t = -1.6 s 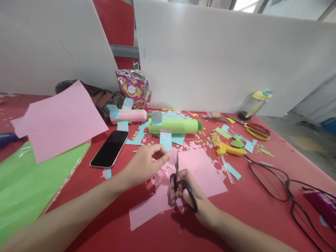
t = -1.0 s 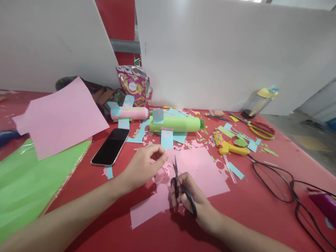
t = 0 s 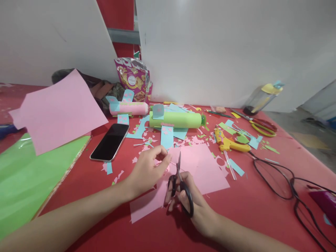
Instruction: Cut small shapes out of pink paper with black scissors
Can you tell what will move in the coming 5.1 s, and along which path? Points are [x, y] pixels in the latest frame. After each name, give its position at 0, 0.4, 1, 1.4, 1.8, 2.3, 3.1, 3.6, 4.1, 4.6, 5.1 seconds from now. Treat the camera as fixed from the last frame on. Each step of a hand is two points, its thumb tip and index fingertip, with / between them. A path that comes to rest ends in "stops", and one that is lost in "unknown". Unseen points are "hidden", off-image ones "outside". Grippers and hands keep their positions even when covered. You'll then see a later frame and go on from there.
black scissors: [178, 178] [178, 178] [177, 179] [178, 179] [179, 178] [179, 178] [178, 178] [181, 178] [191, 172] [189, 173] [180, 179]
small pink paper piece: [174, 155] [175, 156] [173, 156] [173, 155] [173, 157] [173, 159] [175, 160] [174, 158] [176, 180] [174, 161] [174, 157]
left hand: [170, 154]/[166, 163] [170, 155]/[166, 164] [169, 155]/[165, 163] [171, 156]/[166, 166] [173, 160]/[168, 169] [173, 161]/[168, 171] [175, 162]/[168, 172] [173, 158]/[167, 167] [177, 180]/[169, 187] [174, 160]/[168, 169] [172, 157]/[166, 168]
right hand: [182, 190]/[177, 188] [181, 189]/[177, 188] [179, 189]/[177, 190] [183, 191]/[179, 188] [187, 190]/[179, 188] [186, 188]/[178, 188] [181, 188]/[179, 188] [183, 185]/[184, 184] [176, 181]/[190, 175] [179, 181]/[189, 178] [183, 195]/[180, 189]

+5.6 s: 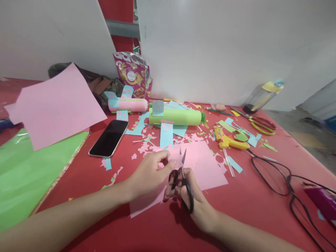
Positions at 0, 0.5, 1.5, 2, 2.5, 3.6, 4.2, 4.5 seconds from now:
black scissors: [182, 176] [181, 176] [178, 176] [179, 176] [180, 176] [176, 180] stops
small pink paper piece: [176, 158] [176, 159] [174, 154] [173, 155] [173, 156] [169, 156] stops
left hand: [174, 160]/[163, 169] [174, 159]/[164, 169] [175, 156]/[168, 164] [173, 157]/[166, 166] [174, 158]/[166, 168] [172, 159]/[161, 168] [170, 157]/[157, 164] [168, 153]/[158, 160]
right hand: [183, 185]/[178, 183] [182, 184]/[179, 183] [179, 185]/[180, 184] [182, 189]/[179, 185] [184, 189]/[179, 185] [178, 191]/[179, 187] stops

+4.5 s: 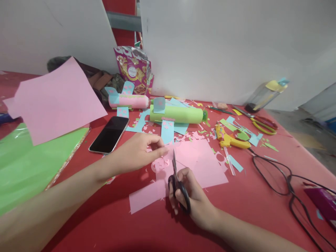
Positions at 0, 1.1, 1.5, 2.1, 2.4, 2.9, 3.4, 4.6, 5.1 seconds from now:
black scissors: [176, 178] [173, 183] [173, 183] [180, 174] [195, 165] [193, 164] [191, 164] [192, 167] [179, 172]
small pink paper piece: [168, 152] [166, 158] [167, 156] [168, 145] [177, 162] [174, 174] [175, 162] [175, 172] [165, 142]
left hand: [170, 150]/[160, 158] [168, 160]/[155, 167] [168, 152]/[161, 159] [166, 150]/[161, 156] [174, 165]/[164, 170] [176, 179]/[171, 182] [173, 161]/[168, 166] [177, 174]/[175, 174] [166, 141]/[165, 144]
right hand: [178, 188]/[180, 184] [175, 196]/[176, 189] [174, 195]/[176, 189] [179, 189]/[184, 181] [179, 173]/[192, 168] [179, 172]/[191, 167] [180, 172]/[190, 169] [178, 176]/[191, 170] [175, 182]/[183, 177]

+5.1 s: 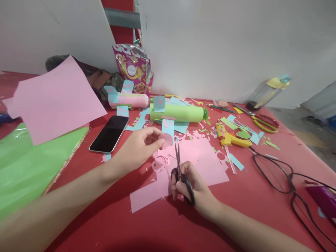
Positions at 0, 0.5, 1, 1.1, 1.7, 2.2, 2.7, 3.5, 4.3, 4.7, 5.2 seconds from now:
black scissors: [180, 172] [177, 175] [177, 175] [176, 175] [178, 172] [177, 171] [178, 171] [173, 180] [174, 177] [178, 172] [179, 170]
small pink paper piece: [166, 141] [168, 147] [167, 145] [167, 144] [170, 149] [171, 150] [171, 152] [163, 153] [164, 152] [170, 152] [173, 154]
left hand: [166, 140]/[165, 143] [169, 144]/[166, 139] [168, 143]/[164, 139] [167, 142]/[163, 138] [173, 148]/[168, 144] [171, 149]/[167, 146] [174, 152]/[167, 145] [166, 159]/[164, 151] [171, 156]/[164, 148] [172, 156]/[167, 147] [177, 159]/[170, 150]
right hand: [176, 181]/[184, 176] [180, 183]/[182, 181] [182, 182]/[182, 180] [181, 183]/[182, 181] [182, 179]/[182, 179] [187, 177]/[180, 180] [188, 179]/[181, 179] [182, 187]/[179, 187] [183, 184]/[181, 185] [188, 180]/[181, 183] [189, 179]/[182, 181]

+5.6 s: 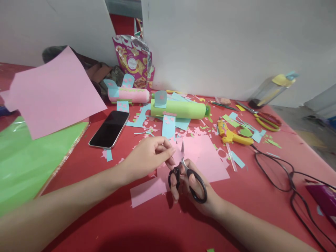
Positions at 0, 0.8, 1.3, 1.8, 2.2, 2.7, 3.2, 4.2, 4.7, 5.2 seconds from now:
black scissors: [183, 167] [183, 169] [182, 168] [181, 168] [181, 169] [180, 169] [179, 169] [178, 172] [178, 173] [177, 175]
small pink paper piece: [176, 152] [178, 155] [175, 151] [174, 149] [177, 154] [175, 152] [172, 149] [169, 151] [170, 151] [168, 155]
left hand: [177, 150]/[172, 157] [178, 153]/[172, 162] [174, 149]/[170, 157] [174, 146]/[169, 154] [178, 154]/[168, 166] [176, 153]/[167, 162] [173, 145]/[165, 153] [174, 151]/[160, 160] [172, 154]/[162, 162] [170, 158]/[158, 165]
right hand: [191, 174]/[183, 177] [189, 176]/[183, 177] [187, 179]/[184, 179] [186, 181]/[185, 180] [187, 181]/[184, 178] [185, 180]/[185, 179] [184, 179]/[185, 179] [180, 184]/[184, 180] [182, 186]/[184, 180] [181, 188]/[183, 182]

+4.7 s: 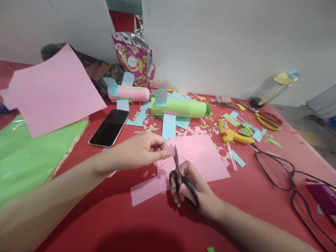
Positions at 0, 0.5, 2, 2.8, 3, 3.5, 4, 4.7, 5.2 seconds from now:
right hand: [182, 185]/[185, 179] [182, 187]/[183, 181] [181, 188]/[183, 180] [177, 191]/[182, 183] [177, 191]/[182, 181] [178, 192]/[182, 182] [181, 188]/[183, 180] [184, 183]/[185, 178] [186, 183]/[186, 178]

